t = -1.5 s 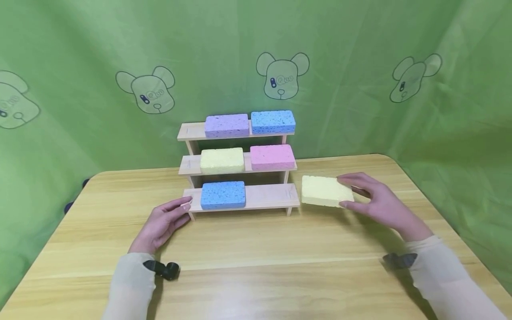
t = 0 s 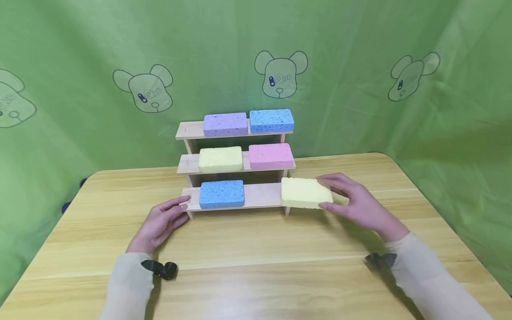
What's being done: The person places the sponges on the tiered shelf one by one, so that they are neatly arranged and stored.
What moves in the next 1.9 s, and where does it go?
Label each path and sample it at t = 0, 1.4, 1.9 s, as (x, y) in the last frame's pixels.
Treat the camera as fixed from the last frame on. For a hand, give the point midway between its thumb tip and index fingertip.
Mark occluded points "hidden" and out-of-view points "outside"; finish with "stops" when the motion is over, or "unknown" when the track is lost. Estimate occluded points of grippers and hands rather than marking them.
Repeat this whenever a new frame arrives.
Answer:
yellow sponge: (306, 193) (281, 193) (274, 190)
right hand: (330, 192) (305, 191) (299, 188)

